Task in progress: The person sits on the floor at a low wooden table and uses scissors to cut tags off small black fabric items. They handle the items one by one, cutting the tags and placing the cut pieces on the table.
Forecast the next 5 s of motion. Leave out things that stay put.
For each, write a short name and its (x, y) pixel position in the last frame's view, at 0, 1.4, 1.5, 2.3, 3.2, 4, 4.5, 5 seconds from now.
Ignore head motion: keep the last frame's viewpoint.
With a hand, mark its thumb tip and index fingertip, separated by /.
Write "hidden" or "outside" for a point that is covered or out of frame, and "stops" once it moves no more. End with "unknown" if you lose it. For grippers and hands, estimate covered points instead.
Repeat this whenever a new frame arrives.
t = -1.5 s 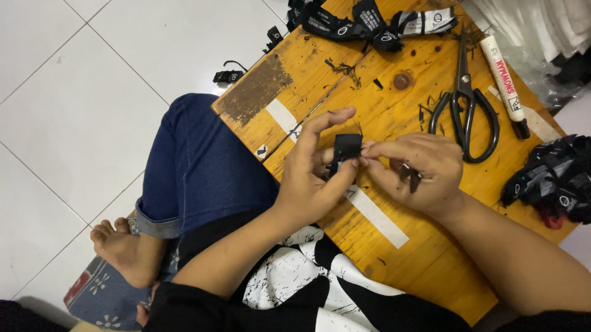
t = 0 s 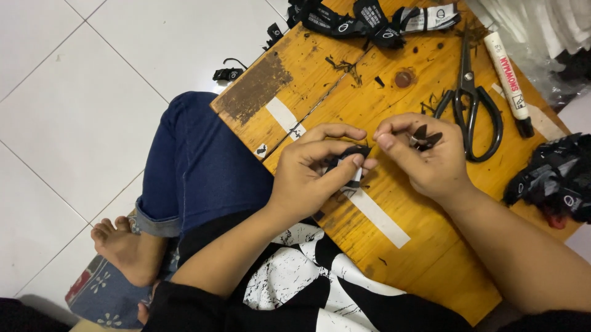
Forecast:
small metal thread snips: (423, 142) (379, 153) (379, 153) (378, 157) (378, 158) (410, 184) (416, 158) (412, 161)
left hand: (360, 159)/(363, 151) (362, 157)/(365, 149) (362, 157)/(365, 149) (366, 161)/(369, 153) (368, 162)/(371, 154) (348, 150)/(361, 124) (347, 158)/(348, 110) (351, 157)/(354, 121)
right hand: (373, 143)/(372, 141) (388, 123)/(384, 171) (386, 122)/(384, 171) (380, 126)/(385, 175) (381, 127)/(385, 175) (350, 176)/(351, 175) (361, 147)/(363, 139) (362, 147)/(362, 144)

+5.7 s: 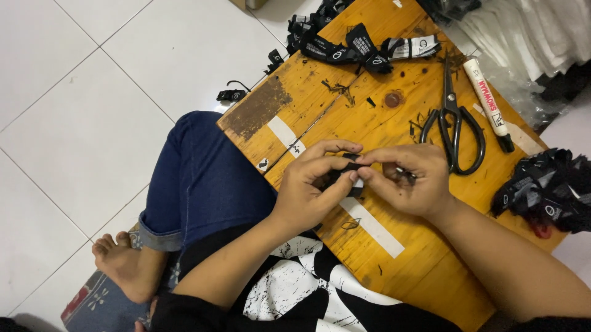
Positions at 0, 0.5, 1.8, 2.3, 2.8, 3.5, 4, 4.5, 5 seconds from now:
small metal thread snips: (404, 174) (389, 162) (368, 164) (368, 163) (368, 163) (367, 165) stops
left hand: (356, 174)/(360, 165) (352, 165)/(352, 162) (348, 161)/(351, 156) (348, 160)/(351, 155) (344, 160)/(350, 156) (351, 163)/(353, 161) (354, 168)/(357, 163) stops
right hand: (358, 166)/(359, 160) (416, 136)/(362, 171) (369, 150)/(375, 188) (368, 149)/(376, 186) (368, 148)/(376, 187) (365, 148)/(376, 189) (364, 149)/(376, 189) (364, 149)/(377, 189) (365, 148)/(381, 190)

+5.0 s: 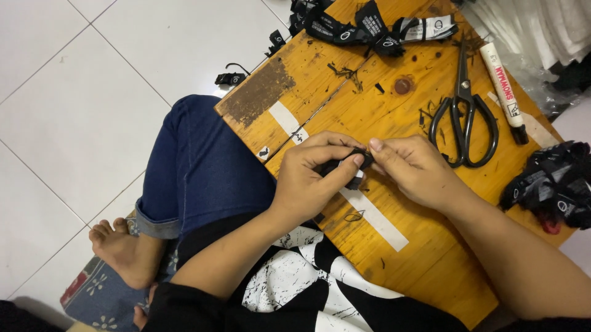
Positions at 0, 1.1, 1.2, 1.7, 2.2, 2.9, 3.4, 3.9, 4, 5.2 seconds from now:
small bundle of black and white fabric tags: (347, 167) (354, 159) (353, 156) (353, 156) (353, 154) (352, 155) (353, 155) (353, 154) (353, 154) (346, 165)
small metal thread snips: (375, 160) (414, 166) (422, 159) (414, 154) (411, 150) (409, 149) (412, 149) (411, 148) (411, 147) (419, 143)
left hand: (362, 158)/(365, 153) (353, 155)/(360, 131) (352, 157)/(352, 116) (355, 162)/(345, 109) (355, 162)/(348, 112) (357, 163)/(345, 107) (357, 162)/(345, 108) (359, 164)/(348, 114) (358, 164)/(348, 114) (357, 161)/(359, 160)
right hand: (372, 137)/(388, 182) (361, 161)/(366, 155) (369, 158)/(377, 145) (367, 153)/(375, 144) (365, 151)/(374, 143) (365, 152)/(372, 145) (364, 152)/(373, 146) (364, 150)/(373, 142) (366, 150)/(374, 142) (376, 143)/(377, 140)

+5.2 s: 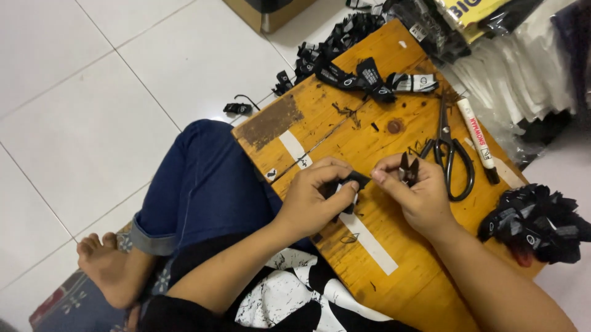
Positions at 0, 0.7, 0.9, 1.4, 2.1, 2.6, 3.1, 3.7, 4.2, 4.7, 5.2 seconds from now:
small bundle of black and white fabric tags: (345, 189) (336, 178) (335, 177) (334, 177) (334, 179) (334, 178) (335, 178) (336, 179) (340, 182) stops
small metal thread snips: (408, 173) (377, 177) (373, 179) stops
left hand: (355, 185)/(357, 185) (351, 174)/(352, 171) (350, 173)/(351, 171) (349, 172)/(349, 170) (350, 174)/(351, 173) (350, 174)/(351, 172) (352, 173)/(352, 173) (352, 174)/(353, 175) (356, 178)/(357, 177) stops
right hand: (372, 171)/(373, 169) (388, 157)/(380, 200) (376, 164)/(376, 202) (373, 168)/(384, 202) (371, 170)/(386, 200) (371, 171)/(380, 205) stops

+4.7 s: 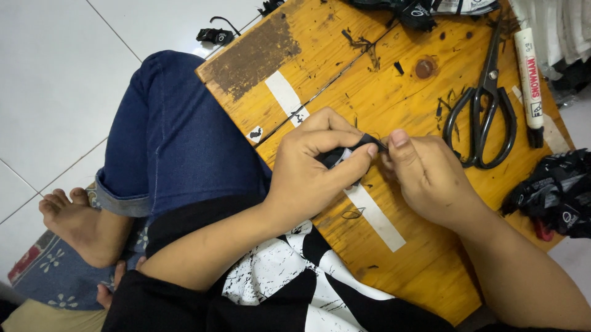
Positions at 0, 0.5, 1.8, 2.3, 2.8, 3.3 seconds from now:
small bundle of black and white fabric tags: (348, 152) (348, 153) (352, 157) (350, 153) (370, 153) (372, 152)
small metal thread snips: (385, 148) (386, 149) (387, 150) (434, 127) (436, 185) (451, 164)
left hand: (373, 149)/(373, 146) (373, 150)/(373, 147) (377, 154)/(377, 152) (372, 149)/(375, 158) (367, 147)/(384, 118) (375, 156)/(365, 96)
right hand: (392, 136)/(400, 181) (395, 136)/(397, 179) (393, 139)/(403, 182) (476, 114)/(394, 123) (372, 179)/(374, 177) (383, 150)/(396, 131)

